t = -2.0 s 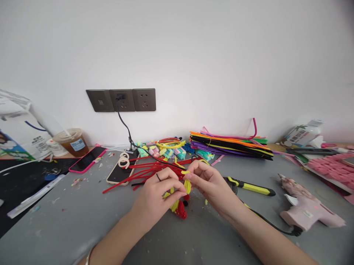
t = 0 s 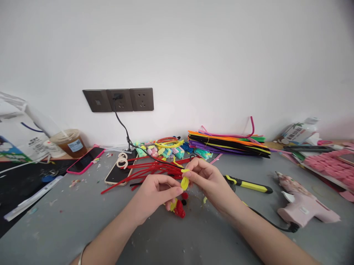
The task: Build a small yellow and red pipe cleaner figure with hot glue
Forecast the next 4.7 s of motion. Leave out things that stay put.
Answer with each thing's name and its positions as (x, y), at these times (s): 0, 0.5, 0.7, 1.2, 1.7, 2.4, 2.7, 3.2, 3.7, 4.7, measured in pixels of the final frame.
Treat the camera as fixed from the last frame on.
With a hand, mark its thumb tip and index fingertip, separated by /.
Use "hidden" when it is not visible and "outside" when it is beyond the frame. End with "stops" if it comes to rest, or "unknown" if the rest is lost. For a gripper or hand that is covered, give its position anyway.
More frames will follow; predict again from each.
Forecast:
small folded yellow pipe cleaner: (185, 182) (181, 178) (178, 185) (181, 179) (179, 178) (180, 189) (179, 193) (177, 183) (176, 180) (174, 176)
left hand: (185, 186)/(182, 192) (180, 173)/(178, 187) (184, 180)/(181, 187) (182, 181)/(179, 187) (181, 181)/(178, 190) (185, 193)/(177, 201) (186, 197)/(177, 205) (183, 189)/(180, 188) (183, 185)/(181, 178) (180, 176)/(176, 177)
right hand: (183, 171)/(189, 175) (183, 172)/(187, 173) (179, 177)/(183, 178) (185, 167)/(184, 176) (179, 175)/(183, 179) (182, 189)/(180, 188) (181, 192)/(181, 193) (182, 179)/(182, 181) (182, 177)/(181, 179) (180, 178)/(180, 179)

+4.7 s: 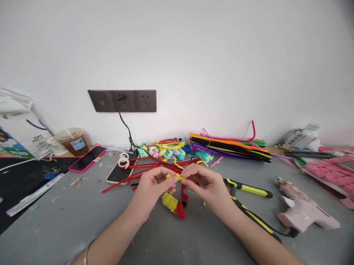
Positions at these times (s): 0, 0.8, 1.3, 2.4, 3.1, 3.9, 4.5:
small folded yellow pipe cleaner: (175, 177) (177, 181) (177, 182) (180, 190) (177, 177) (176, 176) (180, 180)
left hand: (182, 177)/(177, 178) (181, 179)/(180, 185) (181, 181)/(179, 185) (184, 187)/(184, 190) (181, 176)/(180, 180) (180, 177)/(176, 179) (178, 177)/(180, 176)
right hand: (181, 179)/(182, 180) (180, 179)/(182, 182) (180, 179)/(181, 184) (180, 191)/(184, 190) (181, 174)/(182, 179) (179, 179)/(184, 181) (186, 176)/(187, 178)

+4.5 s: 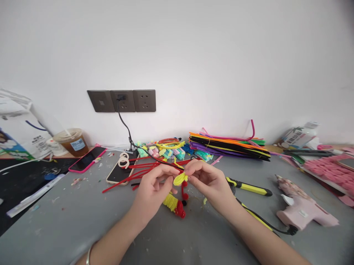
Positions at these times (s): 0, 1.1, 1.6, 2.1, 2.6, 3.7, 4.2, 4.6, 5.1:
small folded yellow pipe cleaner: (180, 179) (177, 179) (176, 180) (181, 184) (181, 183) (183, 182) (181, 179) (186, 184) (186, 183)
pink hot glue gun: (303, 205) (303, 205) (303, 205) (303, 205) (303, 205) (303, 205) (333, 208) outside outside
left hand: (178, 176)/(180, 176) (182, 181)/(179, 179) (180, 182)/(178, 176) (180, 180)/(177, 181) (183, 180)/(179, 183) (184, 179)/(181, 182) (180, 175)/(174, 179) (183, 180)/(179, 182) (182, 179)/(178, 178)
right hand: (186, 175)/(187, 177) (179, 179)/(182, 183) (179, 181)/(182, 182) (181, 178)/(183, 184) (186, 178)/(186, 186) (183, 176)/(184, 183) (251, 181)/(256, 190) unknown

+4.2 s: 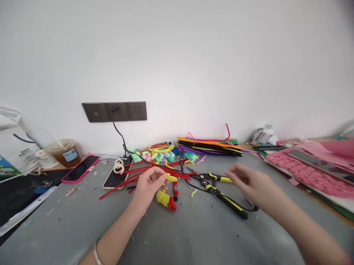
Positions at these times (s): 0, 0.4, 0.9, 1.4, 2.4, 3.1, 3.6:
pink hot glue gun: (273, 185) (288, 184) (312, 182) (203, 151) (193, 170) stops
left hand: (170, 174)/(165, 178) (173, 177)/(170, 180) (172, 176)/(169, 177) (168, 173)/(165, 175) (167, 171)/(157, 174) stops

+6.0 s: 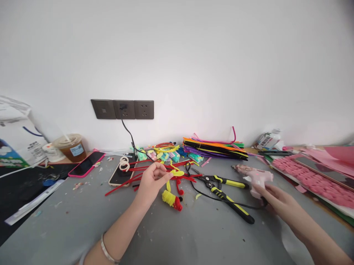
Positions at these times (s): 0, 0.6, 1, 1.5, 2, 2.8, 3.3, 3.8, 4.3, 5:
left hand: (174, 172)/(165, 173) (178, 177)/(175, 179) (172, 169)/(168, 170) (172, 171)/(170, 172) (172, 174)/(173, 172) stops
right hand: (252, 183)/(260, 194) (187, 153)/(185, 160) (175, 171)/(178, 173) (175, 169)/(176, 175) (176, 169)/(179, 176) stops

